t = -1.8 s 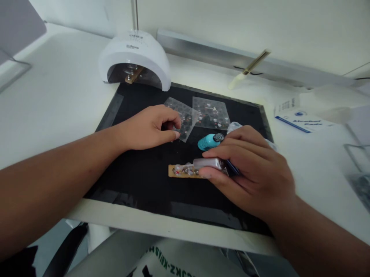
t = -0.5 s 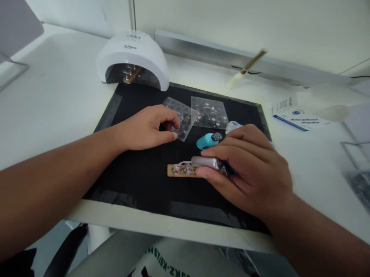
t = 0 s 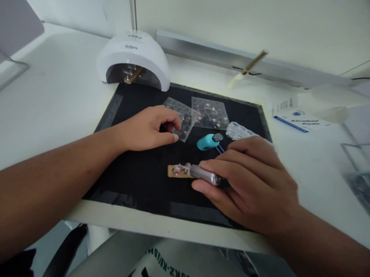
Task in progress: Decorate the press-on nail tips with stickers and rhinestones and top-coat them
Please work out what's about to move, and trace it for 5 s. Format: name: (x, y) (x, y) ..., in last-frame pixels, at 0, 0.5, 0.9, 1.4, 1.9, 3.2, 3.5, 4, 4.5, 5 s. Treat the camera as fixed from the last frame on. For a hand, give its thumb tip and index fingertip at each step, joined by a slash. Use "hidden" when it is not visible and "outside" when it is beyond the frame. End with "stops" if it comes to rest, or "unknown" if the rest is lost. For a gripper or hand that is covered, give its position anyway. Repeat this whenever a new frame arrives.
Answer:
silver polish cap with brush: (204, 175) (207, 185) (203, 196) (203, 199) (206, 199) (196, 192) (193, 187) (203, 192) (207, 189) (206, 185)
right hand: (224, 179)/(235, 172) (227, 191)/(237, 183) (228, 199)/(234, 190) (228, 202)/(232, 193) (231, 200)/(234, 189) (227, 196)/(229, 188) (224, 195)/(228, 184) (233, 194)/(238, 186) (232, 189)/(240, 183) (234, 192)/(241, 184)

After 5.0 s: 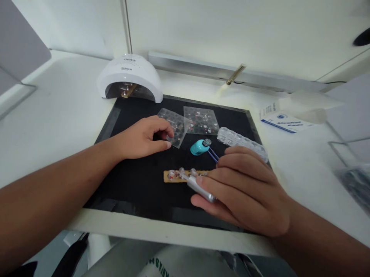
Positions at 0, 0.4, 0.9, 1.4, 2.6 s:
silver polish cap with brush: (199, 189) (198, 198) (206, 197) (251, 138) (213, 132)
left hand: (201, 145)/(204, 141) (201, 145)/(204, 141) (200, 142)/(203, 138) (202, 140)/(204, 139) (201, 137)/(202, 134)
right hand: (225, 194)/(230, 185) (226, 203)/(228, 192) (234, 203)/(236, 191) (270, 143)/(278, 141) (233, 141)/(246, 144)

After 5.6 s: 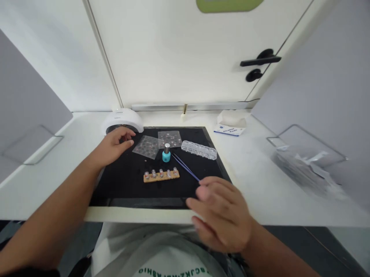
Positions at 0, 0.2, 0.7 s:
left hand: (164, 143)/(166, 138) (159, 169)/(163, 163) (178, 186)/(177, 177)
right hand: (230, 213)/(220, 218) (257, 180)/(251, 184) (265, 174)/(265, 175)

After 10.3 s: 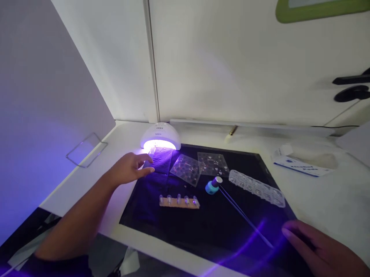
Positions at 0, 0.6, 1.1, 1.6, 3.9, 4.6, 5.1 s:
wooden stand with nail tips: (179, 202) (179, 197) (179, 196) (182, 196) (185, 195) (195, 198) (200, 204)
left hand: (185, 168)/(181, 169) (185, 209)/(190, 201) (191, 209)/(190, 204) (192, 206)/(194, 205) (194, 205)/(196, 205) (204, 209)/(208, 204) (215, 173)/(217, 164)
right hand: (309, 226)/(308, 228) (321, 231)/(319, 229) (325, 234)/(322, 230) (245, 200)/(250, 188) unknown

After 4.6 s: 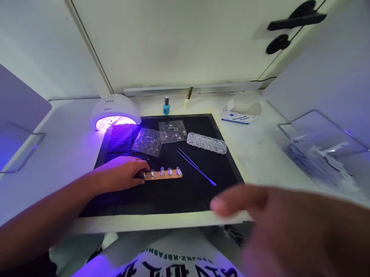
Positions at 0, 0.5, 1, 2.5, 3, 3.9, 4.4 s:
blue tweezers: (197, 168) (197, 168) (207, 172) (223, 155) (214, 148) (194, 148) (208, 145)
clear nail sticker sheet: (147, 142) (147, 142) (154, 142) (148, 137) (150, 135) (143, 140) (163, 146)
left hand: (175, 180)/(179, 175) (180, 144)/(183, 135) (185, 157)/(186, 132) (172, 135)/(179, 131) (172, 134)/(177, 128) (173, 141)/(174, 129) (179, 156)/(186, 141)

